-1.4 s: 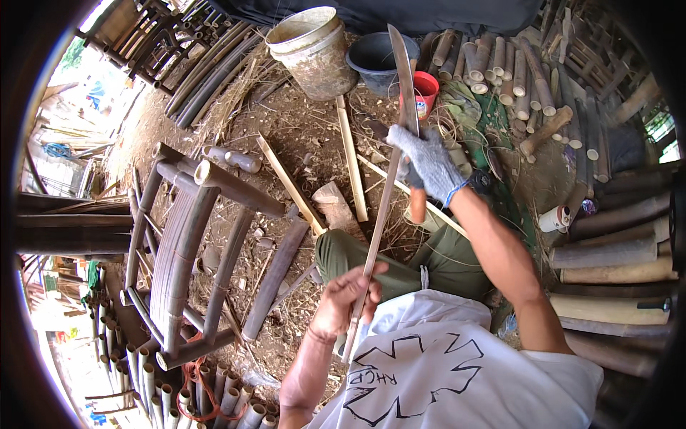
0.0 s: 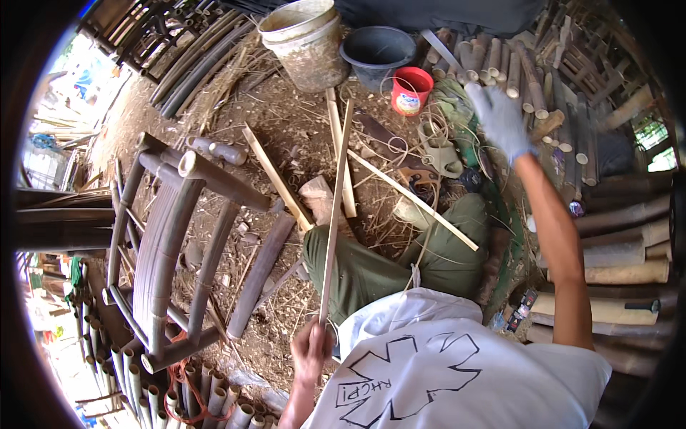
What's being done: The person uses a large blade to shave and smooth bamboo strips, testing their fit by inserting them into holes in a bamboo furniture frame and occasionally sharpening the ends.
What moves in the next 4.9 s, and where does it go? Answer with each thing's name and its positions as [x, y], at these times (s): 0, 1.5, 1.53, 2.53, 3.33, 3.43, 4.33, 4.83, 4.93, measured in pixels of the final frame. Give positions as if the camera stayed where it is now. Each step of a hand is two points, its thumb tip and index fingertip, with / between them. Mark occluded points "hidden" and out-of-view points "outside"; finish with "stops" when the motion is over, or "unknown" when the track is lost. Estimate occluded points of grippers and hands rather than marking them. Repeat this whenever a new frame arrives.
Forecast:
large machete with orange handle: [463, 75] [353, 197] [353, 194] [374, 185] [420, 99] [369, 140] [321, 201] [336, 211] [335, 216]
thin bamboo strip: [336, 220] [352, 184] [352, 184] [371, 176] [198, 215] [158, 201] [147, 222] [149, 213] [148, 215]
left hand: [319, 320]/[330, 315] [333, 248]/[351, 224] [335, 252]/[353, 225] [359, 253]/[365, 233] [254, 340]/[268, 336] [201, 311]/[195, 301] [129, 268]/[140, 277] [143, 224]/[135, 204] [153, 206]/[152, 184]
right hand: [465, 90]/[471, 109] [366, 221]/[389, 202] [368, 212]/[392, 195] [387, 207]/[414, 197] [411, 85]/[424, 107] [357, 137]/[375, 148] [307, 193]/[309, 188] [331, 214]/[333, 212] [328, 222]/[331, 220]

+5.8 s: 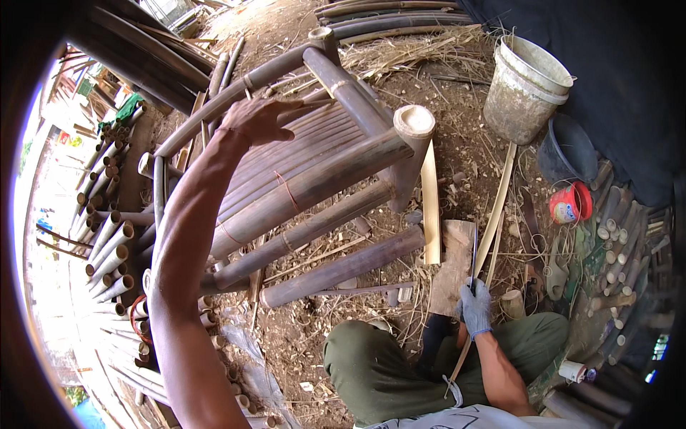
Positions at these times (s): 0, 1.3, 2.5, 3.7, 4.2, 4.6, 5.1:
large machete with orange handle: [472, 281] [486, 293] [470, 291] [539, 269] [564, 276] [485, 324] [533, 260]
thin bamboo strip: [485, 290] [487, 275] [527, 281] [469, 160] [534, 284] [505, 300] [494, 301]
left hand: [289, 139]/[301, 102] [440, 344]/[468, 315] [539, 349]/[494, 310] [464, 230]/[463, 216] [510, 315]/[509, 300] [472, 344]/[475, 332] [434, 375]/[437, 356]
right hand: [465, 286]/[466, 287] [481, 272]/[478, 280] [474, 301]/[475, 302] [535, 288]/[547, 270] [559, 299]/[573, 278] [482, 344]/[498, 329] [529, 283]/[535, 282]

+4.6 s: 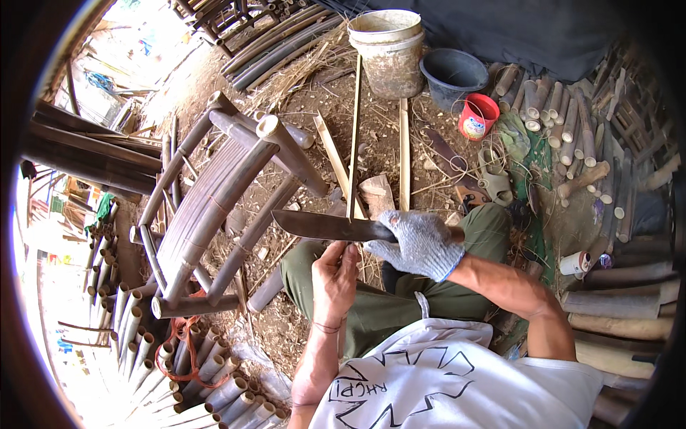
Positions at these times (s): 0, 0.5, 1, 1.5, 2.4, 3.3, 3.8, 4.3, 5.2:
large machete with orange handle: [364, 230] [388, 164] [385, 155] [359, 210] [400, 162] [395, 194] [394, 203] [389, 211] [411, 221]
thin bamboo strip: [352, 198] [367, 210] [334, 212] [353, 204] [371, 125] [347, 126] [342, 127] [332, 138] [343, 165]
left hand: [354, 246]/[360, 240] [354, 292]/[353, 276] [329, 281]/[334, 261] [346, 255]/[354, 238] [329, 62]/[341, 57] [324, 91]/[320, 84] [311, 100]/[310, 88] [277, 109]/[280, 94] [244, 148]/[279, 156]
right hand: [371, 246]/[386, 230] [391, 182]/[411, 182] [396, 173]/[413, 178] [367, 225]/[388, 211] [380, 184]/[393, 190] [404, 211]/[397, 206] [395, 214]/[395, 214] [390, 211]/[399, 230] [409, 221]/[413, 228]

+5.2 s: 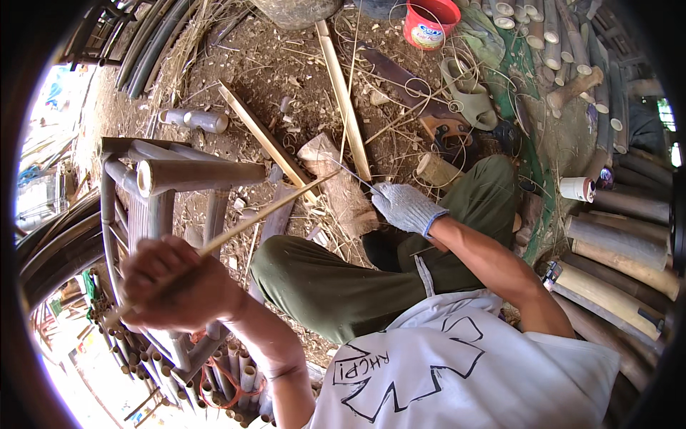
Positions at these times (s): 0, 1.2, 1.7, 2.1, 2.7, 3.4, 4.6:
large machete with orange handle: [375, 191] [433, 24] [339, 271] [324, 219] [345, 144] [362, 162] [374, 111]
thin bamboo strip: [241, 226] [376, 212] [289, 217] [307, 226] [335, 235] [297, 217] [343, 215]
left hand: [123, 325]/[157, 294] [365, 328]/[359, 291] [333, 311]/[335, 285] [340, 327]/[335, 302] [343, 358]/[336, 341] [327, 320]/[326, 281] [341, 359]/[339, 334]
right hand: [372, 196]/[380, 196] [382, 18]/[374, 29] [358, 289]/[382, 256] [341, 251]/[371, 222] [363, 178]/[404, 148] [367, 202]/[400, 167] [383, 146]/[411, 122]

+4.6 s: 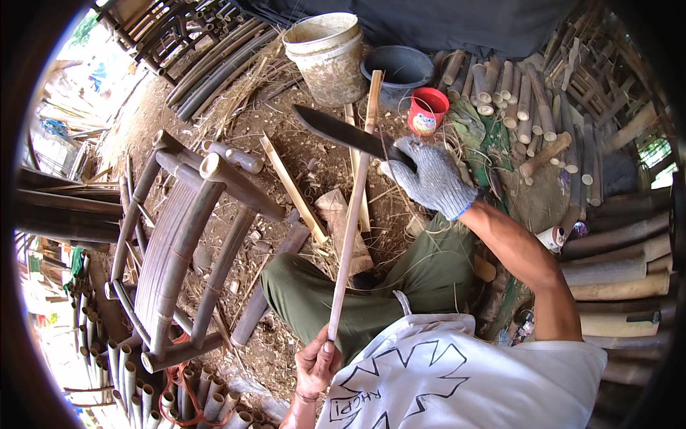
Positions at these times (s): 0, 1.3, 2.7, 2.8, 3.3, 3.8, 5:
large machete with orange handle: [381, 148] [398, 121] [385, 139] [360, 186] [446, 94] [399, 161] [390, 157]
thin bamboo strip: [352, 220] [353, 241] [359, 211] [360, 213] [221, 232] [339, 262] [350, 251]
left hand: [330, 345]/[331, 323] [323, 355]/[342, 336] [339, 325]/[346, 301] [341, 330]/[348, 306] [279, 318]/[288, 310] [381, 267]/[372, 244] [342, 341]/[341, 320]
right hand: [384, 163]/[401, 160] [398, 134]/[417, 139] [387, 157]/[403, 152] [384, 173]/[400, 160] [433, 80]/[440, 105] [378, 164]/[380, 175] [397, 159]/[417, 157]

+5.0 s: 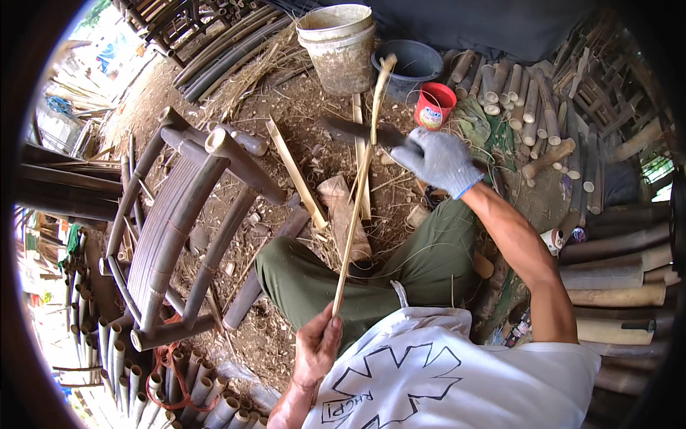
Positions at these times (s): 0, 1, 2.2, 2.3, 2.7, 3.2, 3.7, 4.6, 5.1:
large machete with orange handle: [397, 139] [396, 123] [364, 158] [389, 120] [412, 119] [406, 107] [374, 204] [235, 214] hidden
thin bamboo strip: [352, 231] [348, 221] [334, 211] [343, 225] [316, 212] [316, 217] [146, 175] [153, 211] [140, 201]
left hand: [338, 322]/[338, 301] [328, 316]/[333, 292] [331, 273]/[336, 255] [331, 293]/[335, 273] [310, 298]/[314, 285] [278, 322]/[277, 308] [132, 218]/[133, 222] [147, 218]/[150, 230] [125, 232]/[135, 243]
right hand: [404, 142]/[423, 142] [399, 138]/[420, 144] [375, 169]/[390, 168] [388, 138]/[401, 143] [403, 114]/[411, 127] [388, 110]/[401, 127] [360, 193]/[364, 183] [199, 126]/[200, 105] [135, 175]/[146, 168]

